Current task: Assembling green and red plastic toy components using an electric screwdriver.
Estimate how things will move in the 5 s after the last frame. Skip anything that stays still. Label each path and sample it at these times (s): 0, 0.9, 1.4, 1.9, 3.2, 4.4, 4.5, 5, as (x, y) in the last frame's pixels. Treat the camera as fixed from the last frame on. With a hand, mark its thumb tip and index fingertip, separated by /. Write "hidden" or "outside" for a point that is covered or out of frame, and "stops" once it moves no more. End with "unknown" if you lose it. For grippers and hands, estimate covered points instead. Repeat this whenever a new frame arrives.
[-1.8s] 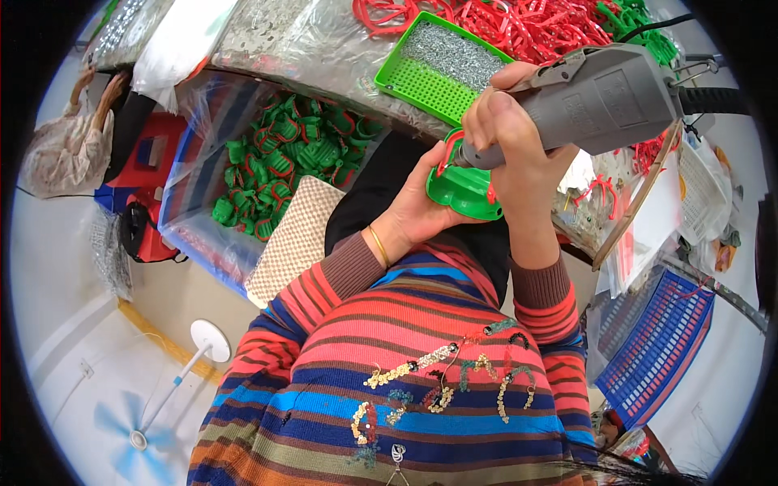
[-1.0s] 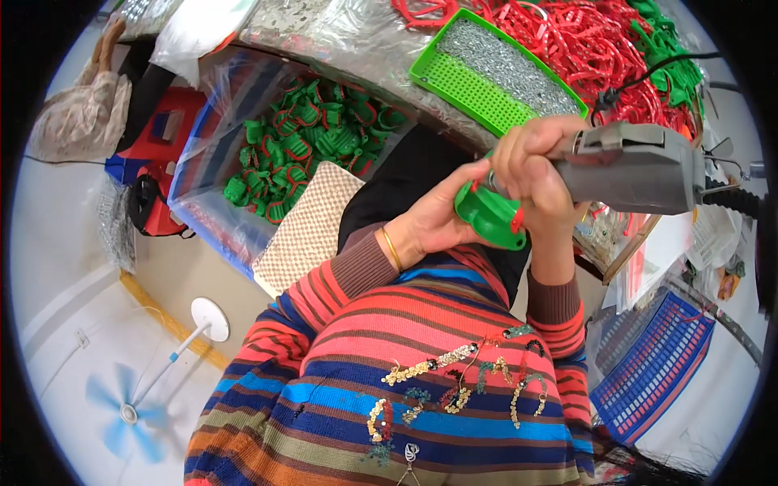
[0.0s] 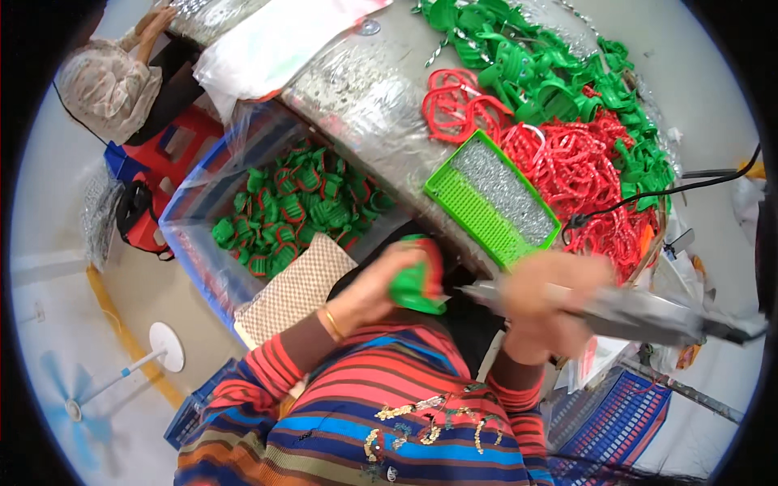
gray electric screwdriver: (604, 312) (644, 201) (650, 168) stops
green plastic toy jaw: hidden (505, 62) (488, 127) (436, 232) (440, 233) (470, 247) stops
red U-shaped teeth strip: hidden hidden hidden hidden (469, 206) (483, 237) (483, 236) (476, 232)
left hand: (410, 257)/(425, 255) (484, 72)/(486, 53) (451, 155)/(452, 148) (391, 186)/(434, 194) (418, 190)/(469, 211) (457, 254)/(466, 204) (457, 257)/(467, 205) (461, 266)/(468, 206)
right hand: (556, 319)/(575, 298) (627, 214)/(628, 170) (586, 221)/(604, 204) (458, 216)/(461, 196) (492, 238)/(488, 229) (491, 244)/(491, 239) stops

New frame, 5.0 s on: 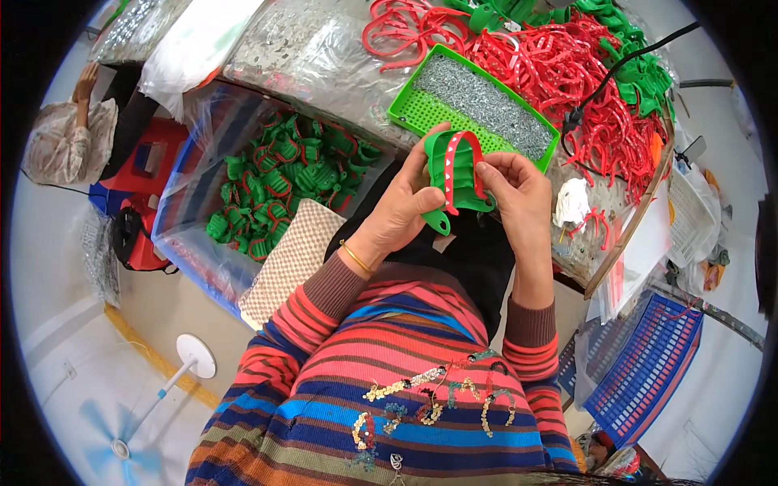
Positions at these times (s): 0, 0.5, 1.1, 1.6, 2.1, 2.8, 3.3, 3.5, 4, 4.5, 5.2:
green plastic toy jaw: (453, 177) (453, 178) (447, 178) (436, 178) (442, 183) (443, 182) (447, 189) (449, 192) (446, 187) (447, 186) (439, 189)
red U-shaped teeth strip: (462, 156) (458, 153) (455, 152) (449, 153) (450, 153) (445, 150) (454, 162) (458, 165) (454, 162) (456, 161) (442, 157)
left hand: (445, 193)/(445, 128) (453, 198)/(446, 132) (448, 193)/(442, 132) (439, 197)/(437, 135) (447, 200)/(437, 134) (431, 187)/(433, 136) (443, 200)/(437, 141) (451, 209)/(442, 146) (446, 203)/(435, 141) (443, 196)/(436, 142) (433, 193)/(438, 145)
right hand: (480, 165)/(481, 161) (478, 167)/(480, 163) (479, 170)/(484, 160) (445, 185)/(441, 175) (445, 189)/(440, 182) (472, 176)/(472, 174) (472, 181)/(474, 181) (474, 182)/(475, 182) (473, 182)/(473, 184) (477, 185)/(476, 185) (470, 191)/(478, 193)

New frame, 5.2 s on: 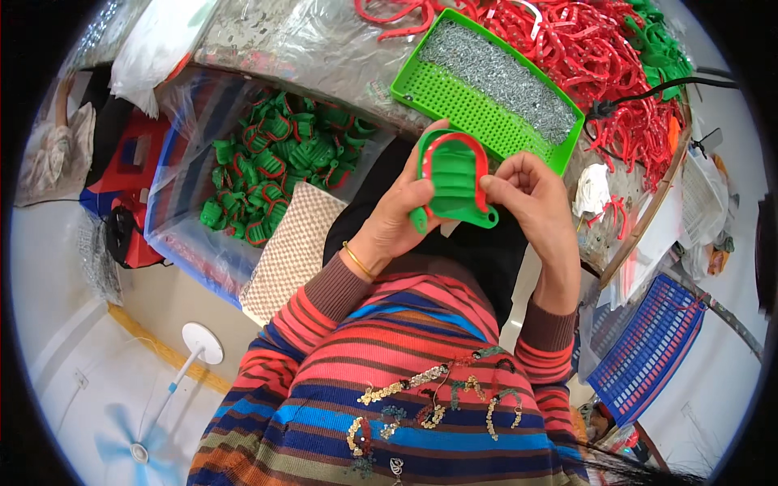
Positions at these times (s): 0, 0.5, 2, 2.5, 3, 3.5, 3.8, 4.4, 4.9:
gray electric screwdriver: (664, 26) (664, 26) (639, 147) (617, 134) (612, 134) (632, 161) (620, 156) (638, 187) (628, 151)
green plastic toy jaw: (453, 181) (460, 198) (481, 204) (481, 204) (480, 204) (480, 204) (481, 205) (487, 217) (480, 206)
red U-shaped teeth strip: (456, 141) (468, 161) (493, 171) (492, 169) (493, 169) (494, 168) (496, 169) (505, 177) (493, 170)
left hand: (448, 190)/(450, 126) (433, 182)/(464, 146) (460, 174)/(503, 189) (458, 171)/(502, 186) (459, 172)/(504, 188) (460, 170)/(505, 187) (462, 172)/(505, 187) (470, 180)/(510, 190) (459, 175)/(501, 188)
right hand: (486, 180)/(495, 181) (670, 120)/(683, 125) (601, 114)/(605, 108) (579, 106)/(584, 103) (575, 106)/(580, 102) (590, 127)/(595, 115) (575, 125)/(580, 113) (601, 157)/(604, 139) (585, 121)/(593, 113)

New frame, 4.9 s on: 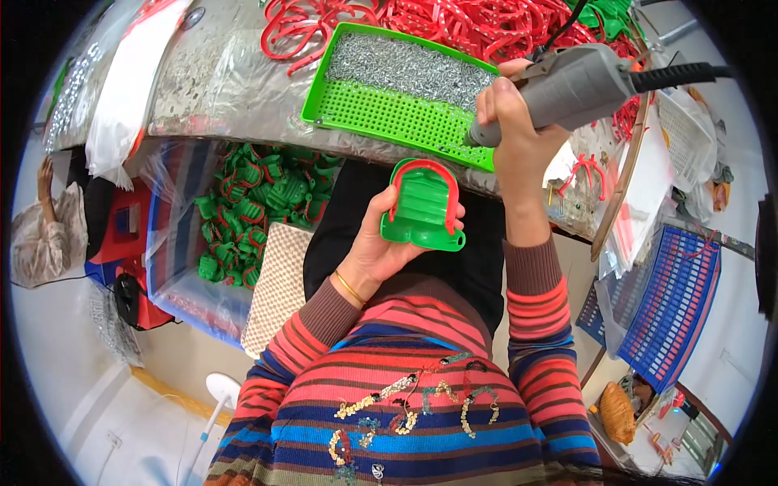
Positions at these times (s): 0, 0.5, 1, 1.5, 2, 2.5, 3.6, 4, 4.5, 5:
gray electric screwdriver: (559, 95) (537, 87) (540, 88) (586, 136) (583, 154) (639, 204) (541, 90) (555, 99) (505, 104) (522, 131)
green plastic toy jaw: (423, 207) (423, 206) (419, 202) (415, 199) (418, 205) (414, 208) (406, 199) (407, 197) (414, 209) (418, 227)
red U-shaped teeth strip: (427, 166) (427, 166) (422, 162) (416, 158) (420, 160) (415, 170) (407, 159) (408, 156) (393, 166) (397, 179)
left hand: (389, 181)/(445, 181) (389, 179)/(446, 180) (384, 176)/(443, 176) (378, 174)/(432, 170) (378, 178)/(430, 168) (387, 190)/(436, 185) (361, 170)/(431, 174) (366, 167)/(433, 170) (372, 170)/(424, 163) (377, 182)/(426, 176)
right hand: (494, 80)/(502, 68) (475, 80)/(482, 70) (476, 80)/(484, 70) (508, 130)/(505, 104) (501, 155)/(497, 131) (553, 207)/(549, 155) (480, 81)/(487, 71) (466, 91)/(462, 60) (394, 128)/(391, 97) (398, 165)/(386, 139)

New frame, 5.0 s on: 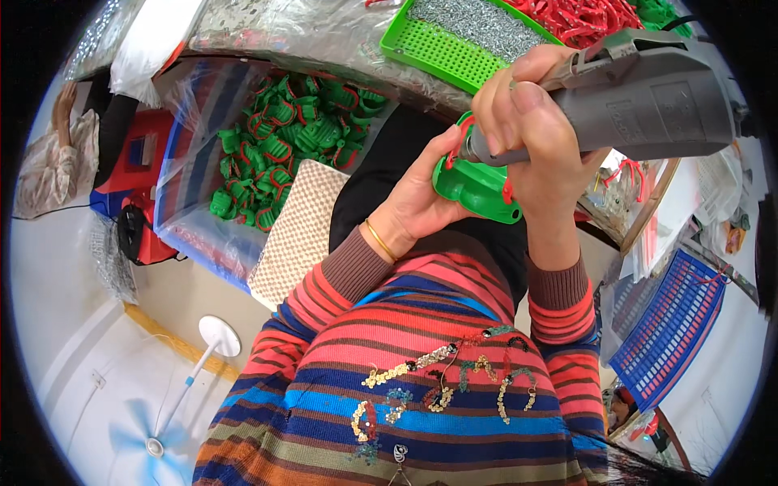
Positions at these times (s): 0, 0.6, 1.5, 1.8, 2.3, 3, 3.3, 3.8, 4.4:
gray electric screwdriver: (614, 107) (694, 124) hidden hidden hidden hidden hidden hidden hidden
green plastic toy jaw: (478, 180) (354, 153) hidden hidden hidden hidden hidden hidden hidden
red U-shaped teeth strip: (466, 128) (356, 132) hidden hidden hidden hidden hidden hidden hidden
green plastic toy jaw: hidden hidden hidden outside (403, 45) (324, 92) (311, 92) (433, 72) (506, 98)
red U-shaped teeth strip: hidden hidden hidden hidden hidden hidden outside (456, 22) (487, 61)
left hand: (448, 125)/(492, 133) (323, 129)/(356, 128) outside outside (318, 72)/(293, 21) (269, 94)/(321, 65) (270, 92)/(326, 57) (411, 64)/(448, 59) (467, 80)/(499, 68)

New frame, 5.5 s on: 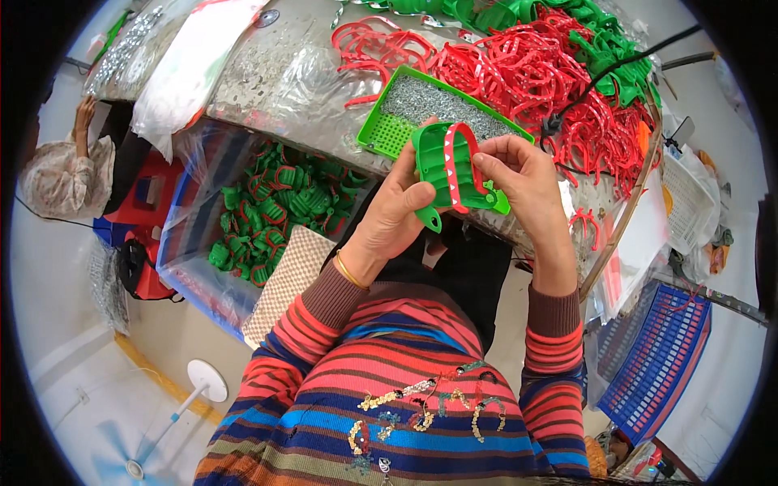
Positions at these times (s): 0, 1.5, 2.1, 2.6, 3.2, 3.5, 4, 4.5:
gray electric screwdriver: (612, 55) (612, 55) (625, 104) (551, 136) (546, 132) (547, 131) (582, 153) (584, 163)
green plastic toy jaw: (450, 173) (449, 233) (470, 241) (465, 239) (461, 235) (458, 233) (459, 233) (463, 241)
red U-shaped teeth strip: (459, 146) (456, 198) (482, 207) (475, 205) (471, 201) (468, 199) (469, 198) (475, 204)
left hand: (434, 186)/(433, 125) (427, 228)/(456, 185) (455, 221)/(493, 225) (448, 212)/(489, 226) unknown
right hand: (477, 157)/(477, 153) (507, 22)/(551, 12) (584, 87)/(582, 73) (517, 127)/(522, 120) (507, 124)/(513, 118) (505, 124)/(512, 118) (525, 139)/(530, 125) (523, 151)/(526, 140)

